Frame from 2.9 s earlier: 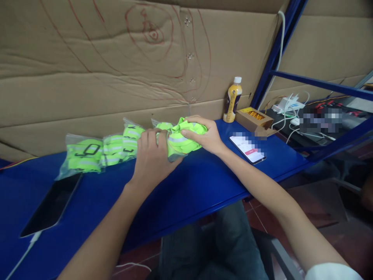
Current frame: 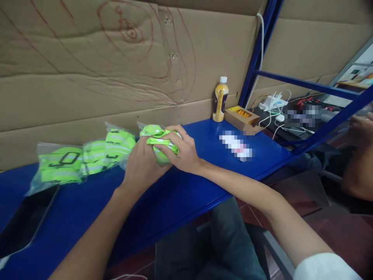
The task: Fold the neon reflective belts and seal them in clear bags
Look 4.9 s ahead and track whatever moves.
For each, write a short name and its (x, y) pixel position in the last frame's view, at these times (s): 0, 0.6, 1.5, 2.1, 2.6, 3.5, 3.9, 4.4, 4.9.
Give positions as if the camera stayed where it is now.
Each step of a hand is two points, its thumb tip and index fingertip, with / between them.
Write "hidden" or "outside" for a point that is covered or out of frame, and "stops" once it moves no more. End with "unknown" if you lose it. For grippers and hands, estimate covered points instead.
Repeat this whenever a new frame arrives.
neon yellow reflective belt: (163, 147) (162, 151) (164, 149) (163, 153) (161, 151) (166, 154) (169, 152) (160, 151) (170, 154)
clear zip bag: (157, 156) (155, 155) (156, 155) (157, 158) (154, 153) (161, 158) (165, 159) (152, 160) (163, 159)
left hand: (171, 155)/(160, 142) (170, 160)/(154, 138) (173, 162)/(159, 146) (173, 160)/(161, 144) (169, 162)/(156, 140) (179, 168)/(161, 137) (184, 164)/(168, 137) (172, 159)/(151, 135) (179, 164)/(162, 134)
right hand: (154, 146)/(156, 143) (157, 147)/(165, 149) (159, 141)/(157, 137) (158, 153)/(157, 155) (163, 155)/(166, 157) (158, 148)/(161, 154) (164, 150)/(167, 144) (162, 161)/(152, 144) (163, 163)/(169, 159)

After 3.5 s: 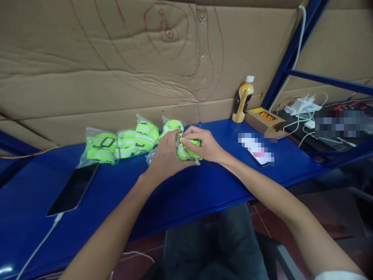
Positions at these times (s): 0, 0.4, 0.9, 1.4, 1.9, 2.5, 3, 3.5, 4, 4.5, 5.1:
neon yellow reflective belt: (188, 148) (191, 146) (183, 144) (189, 149) (190, 151) (194, 152) (190, 145) (184, 146) (186, 146) (183, 144) (185, 150)
left hand: (196, 163)/(183, 132) (201, 160)/(190, 132) (191, 154)/(175, 129) (197, 160)/(185, 129) (188, 162)/(184, 138) (189, 162)/(188, 143) (194, 159)/(184, 134) (194, 156)/(179, 145) (193, 158)/(183, 143) (194, 157)/(181, 136) (195, 161)/(185, 142)
right hand: (181, 142)/(183, 148) (186, 144)/(190, 138) (184, 154)/(176, 138) (183, 156)/(188, 154) (183, 153)/(194, 151) (187, 151)/(199, 153) (190, 148)/(193, 138) (183, 145)/(192, 144) (185, 145)/(185, 139) (184, 143)/(180, 134) (183, 149)/(177, 143)

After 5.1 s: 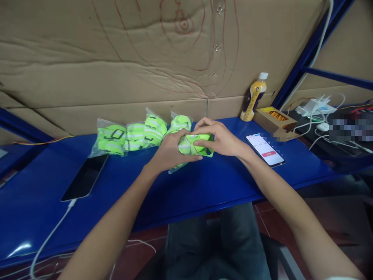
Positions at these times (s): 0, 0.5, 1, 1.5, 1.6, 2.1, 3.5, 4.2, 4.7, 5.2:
neon yellow reflective belt: (194, 145) (193, 147) (193, 136) (184, 149) (180, 143) (186, 146) (182, 150) (182, 156) (189, 149) (191, 145)
clear zip bag: (184, 150) (184, 150) (186, 146) (180, 154) (177, 152) (184, 154) (182, 154) (181, 156) (189, 149) (191, 144)
left hand: (203, 157)/(194, 138) (202, 159)/(196, 139) (185, 128)/(180, 143) (169, 120)/(174, 139) (161, 115)/(174, 130) (184, 132)/(185, 125) (199, 147)/(192, 134) (199, 147)/(195, 127) (202, 151)/(198, 131) (200, 146)/(196, 131)
right hand: (193, 144)/(187, 138) (196, 147)/(190, 145) (192, 132)/(195, 129) (185, 135)/(180, 135) (179, 133)/(180, 133) (192, 130)/(184, 129) (198, 144)/(203, 149) (187, 161)/(190, 157) (192, 139)/(198, 140) (200, 138)/(198, 137)

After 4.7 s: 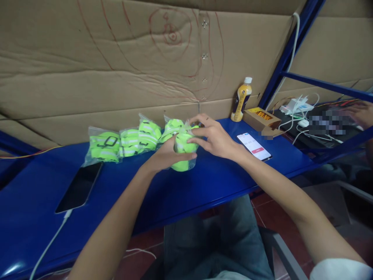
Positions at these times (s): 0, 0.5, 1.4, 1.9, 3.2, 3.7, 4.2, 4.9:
neon yellow reflective belt: (184, 152) (185, 148) (184, 151) (183, 147) (179, 152) (182, 151) (181, 151) (180, 145)
clear zip bag: (184, 152) (185, 146) (184, 150) (182, 146) (180, 148) (182, 149) (181, 148) (181, 144)
left hand: (196, 152)/(192, 133) (194, 148)/(190, 134) (195, 144)/(190, 132) (190, 137)/(188, 126) (175, 127)/(176, 134) (187, 133)/(180, 129) (182, 131)/(178, 129) (196, 151)/(181, 128)
right hand: (186, 141)/(191, 143) (194, 141)/(192, 139) (189, 144)/(185, 143) (188, 139)/(182, 135) (183, 137)/(190, 138) (184, 140)/(192, 141) (186, 144)/(188, 140) (178, 167)/(194, 160)

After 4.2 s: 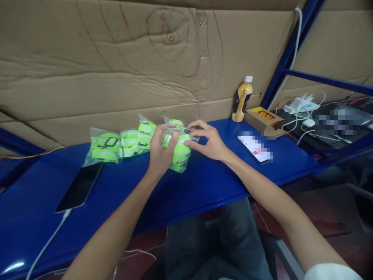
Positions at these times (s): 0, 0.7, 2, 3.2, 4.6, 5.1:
neon yellow reflective belt: (178, 152) (177, 145) (177, 144) (173, 151) (185, 145) (204, 131)
clear zip bag: (178, 149) (178, 144) (177, 144) (173, 148) (185, 143) (204, 129)
left hand: (179, 131)/(176, 128) (194, 151)/(179, 128) (191, 150)/(178, 127) (189, 145)/(177, 129) (177, 130)/(169, 128) (169, 137)/(159, 125)
right hand: (183, 144)/(186, 140) (174, 167)/(192, 161) (169, 165)/(184, 166) (186, 145)/(188, 145) (178, 154)/(182, 132) (198, 127)/(204, 125)

